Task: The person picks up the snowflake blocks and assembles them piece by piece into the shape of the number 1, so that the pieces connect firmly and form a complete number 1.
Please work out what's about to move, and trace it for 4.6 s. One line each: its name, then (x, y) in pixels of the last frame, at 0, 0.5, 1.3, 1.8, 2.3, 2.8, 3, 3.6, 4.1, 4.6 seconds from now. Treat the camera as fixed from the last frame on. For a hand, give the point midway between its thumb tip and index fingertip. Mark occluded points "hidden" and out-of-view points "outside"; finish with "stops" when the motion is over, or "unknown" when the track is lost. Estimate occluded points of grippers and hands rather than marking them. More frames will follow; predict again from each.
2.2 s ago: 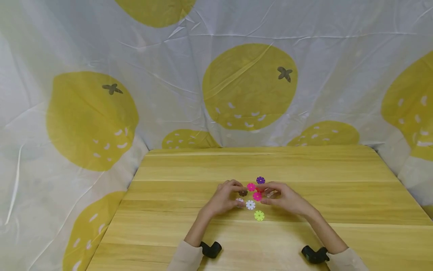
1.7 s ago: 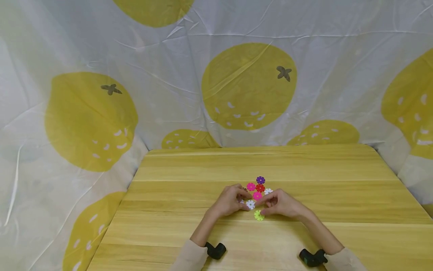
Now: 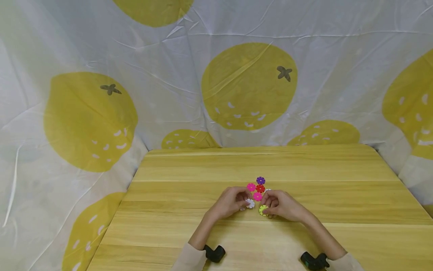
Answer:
white snowflake block: (250, 203) (249, 198) (249, 198) (248, 196) (248, 196) (249, 195) (249, 195) (247, 193) (241, 191) (231, 189)
yellow snowflake block: (263, 210) (260, 199) (256, 196) (255, 195) (255, 194) (255, 195) (254, 194) (253, 193) (249, 191) (238, 189)
left hand: (247, 203) (246, 197) (246, 197) (244, 195) (243, 194) (243, 193) (243, 193) (242, 192) (245, 193) (235, 192)
right hand: (258, 210) (257, 199) (253, 196) (252, 196) (251, 193) (250, 194) (249, 193) (251, 193) (247, 191) (242, 202)

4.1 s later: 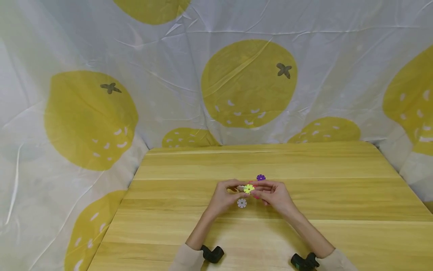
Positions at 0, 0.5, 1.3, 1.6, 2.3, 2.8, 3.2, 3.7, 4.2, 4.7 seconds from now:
white snowflake block: (241, 188) (231, 186) (231, 189) (231, 190) stops
yellow snowflake block: (249, 188) (239, 187) (238, 191) (239, 191) (241, 192) (242, 192) (242, 193) (244, 194) (243, 193) (241, 191)
white snowflake block: (242, 203) (242, 203) (244, 206) (248, 209) (251, 193) (250, 192) stops
left hand: (246, 190) (235, 190) (235, 192) (236, 193) (238, 194) (238, 193) (238, 195) (240, 195) (238, 194) (242, 190)
right hand: (247, 189) (242, 200) (239, 209) (242, 210) (247, 193) stops

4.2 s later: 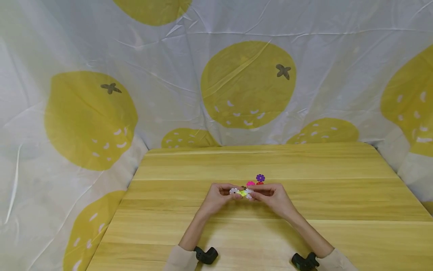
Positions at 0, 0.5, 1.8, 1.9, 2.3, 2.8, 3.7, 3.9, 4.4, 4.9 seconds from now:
white snowflake block: (234, 193) (233, 192) (225, 192) stops
yellow snowflake block: (242, 193) (240, 192) (232, 190) (232, 190) (232, 192) (234, 193) (235, 190) stops
white snowflake block: (248, 193) (247, 192) (239, 191) (239, 191) (239, 193) (241, 194) (243, 192) stops

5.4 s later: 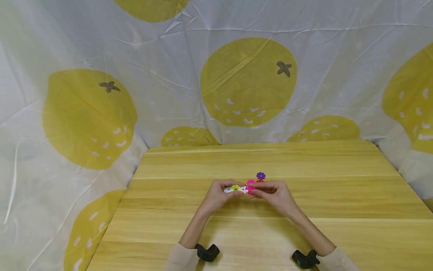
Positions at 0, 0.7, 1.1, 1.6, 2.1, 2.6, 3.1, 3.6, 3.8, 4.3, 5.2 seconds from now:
white snowflake block: hidden hidden hidden (266, 192) (265, 192) (266, 193) (257, 190) (255, 190) stops
right hand: (247, 190) (248, 188) (248, 187) (263, 187) (261, 194) (262, 192) (253, 189) stops

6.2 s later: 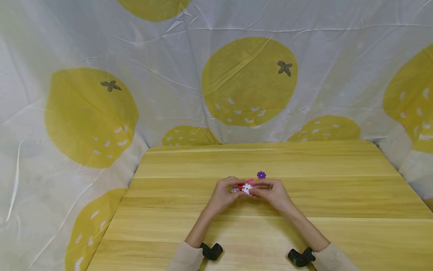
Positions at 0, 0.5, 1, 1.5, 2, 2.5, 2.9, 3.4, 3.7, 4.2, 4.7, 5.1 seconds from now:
white snowflake block: (235, 189) (228, 187) (225, 188) (224, 189) (223, 189) (225, 190) (228, 190) (230, 190) (230, 191) hidden hidden hidden
pink snowflake block: (240, 187) (232, 185) (230, 187) (228, 187) (228, 188) (230, 189) (233, 189) (234, 188) stops
white snowflake block: (247, 188) (240, 185) (237, 187) (236, 188) (235, 189) (238, 189) (240, 189) (242, 190) stops
left hand: (243, 189) (237, 187) (234, 188) (233, 189) (233, 191) (234, 191) (237, 191) (239, 190) stops

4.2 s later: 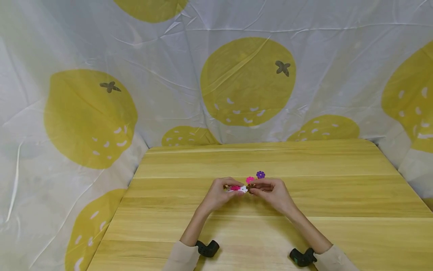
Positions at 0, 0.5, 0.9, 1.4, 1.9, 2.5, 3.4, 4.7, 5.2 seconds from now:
pink snowflake block: (235, 187) (235, 187) (235, 186) (235, 186) (235, 188) (227, 187) stops
white snowflake block: (244, 189) (243, 189) (243, 188) (242, 188) (242, 187) (234, 185) stops
brown snowflake block: (249, 189) (249, 189) (248, 189) (249, 189) (248, 189) (241, 186) (241, 189) stops
right hand: (246, 189) (246, 189) (246, 187) (247, 188) (248, 186) (262, 179) (255, 183) stops

